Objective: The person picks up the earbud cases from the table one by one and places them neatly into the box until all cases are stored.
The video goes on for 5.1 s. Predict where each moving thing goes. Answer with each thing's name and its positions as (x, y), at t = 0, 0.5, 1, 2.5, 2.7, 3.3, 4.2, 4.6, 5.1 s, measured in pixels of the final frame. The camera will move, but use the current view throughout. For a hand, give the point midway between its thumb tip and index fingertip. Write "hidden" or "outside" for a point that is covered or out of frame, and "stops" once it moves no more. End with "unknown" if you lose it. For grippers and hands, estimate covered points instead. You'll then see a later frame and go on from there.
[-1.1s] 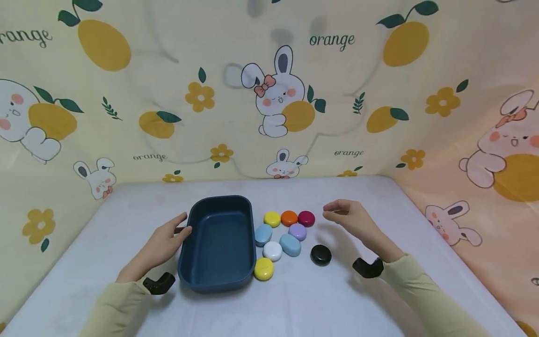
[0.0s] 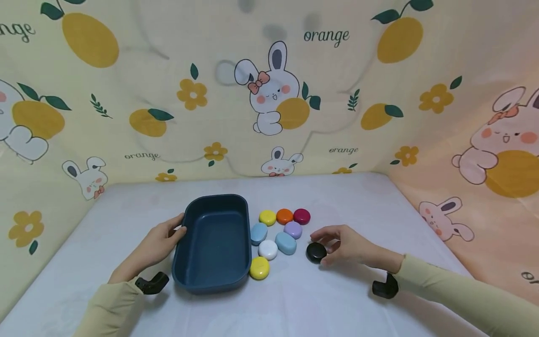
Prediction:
black earbud case: (316, 253) (317, 253) (301, 237) (210, 272) stops
left hand: (190, 220) (191, 219) (191, 219) (190, 219) (191, 218) (187, 225) (188, 236) stops
right hand: (320, 249) (318, 252) (303, 237) (219, 255) (233, 234) (298, 204) (298, 231) (293, 236) (290, 241)

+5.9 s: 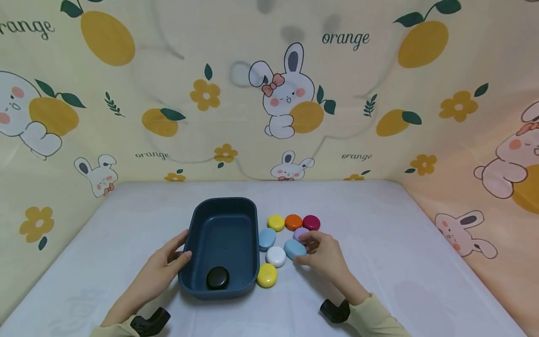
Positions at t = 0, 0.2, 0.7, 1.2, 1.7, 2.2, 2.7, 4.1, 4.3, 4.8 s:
light blue earbud case: (295, 250) (295, 250) (295, 247) (287, 246) (237, 259) (209, 271) (197, 279) (201, 278) stops
right hand: (300, 249) (301, 248) (301, 247) (294, 246) (245, 258) (216, 269) (210, 269) (278, 257) (278, 262) (276, 272)

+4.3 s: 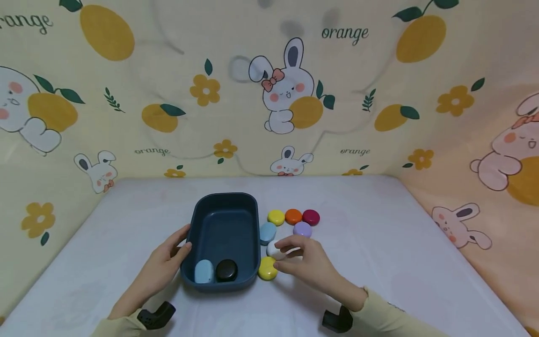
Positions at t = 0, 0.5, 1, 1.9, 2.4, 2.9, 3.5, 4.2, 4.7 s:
yellow earbud case: (268, 269) (268, 269) (267, 268) (269, 273) (275, 268) (278, 255) (271, 238) (247, 248) (238, 260)
right hand: (279, 255) (277, 265) (275, 267) (270, 273) (276, 267) (279, 254) (274, 239) (249, 248) (240, 261)

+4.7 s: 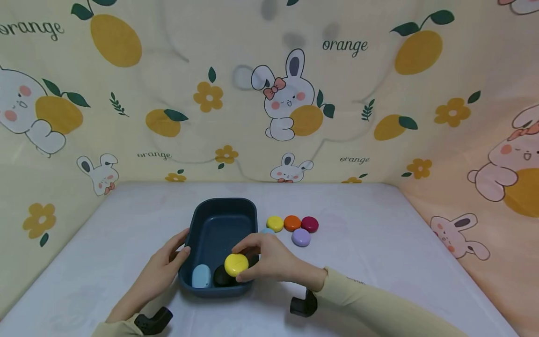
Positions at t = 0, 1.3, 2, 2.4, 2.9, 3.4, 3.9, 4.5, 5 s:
yellow earbud case: (236, 265) (243, 274) stops
right hand: (239, 266) (253, 245) (280, 228) (294, 229) (308, 227) (306, 229) (301, 238) stops

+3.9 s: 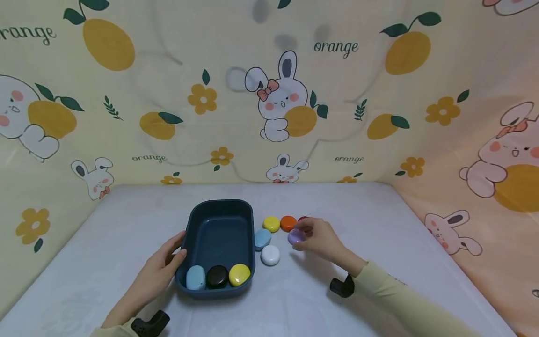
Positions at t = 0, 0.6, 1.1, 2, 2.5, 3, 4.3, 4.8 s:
lavender earbud case: (296, 237) (297, 237) (293, 239) (292, 240) (287, 234) (266, 230) (222, 250) (226, 253)
right hand: (297, 237) (300, 238) (297, 238) (295, 241) (290, 235) (269, 231) (226, 248) (243, 228)

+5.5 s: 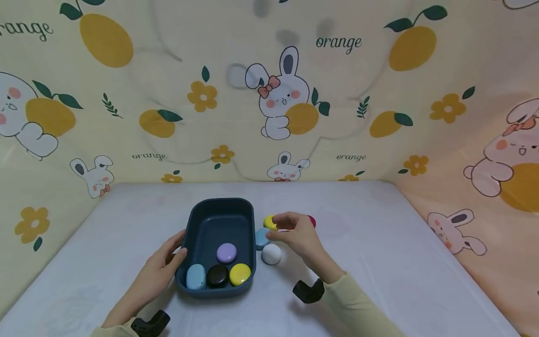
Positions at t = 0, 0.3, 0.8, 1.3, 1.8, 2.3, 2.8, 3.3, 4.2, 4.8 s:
white earbud case: (271, 254) (271, 254) (271, 254) (271, 254) (271, 254) (270, 253) (271, 253) (273, 245) (245, 239) (222, 250)
right hand: (273, 227) (278, 231) (280, 238) (274, 245) (273, 252) (273, 251) (273, 250) (276, 244) (250, 237) (227, 248)

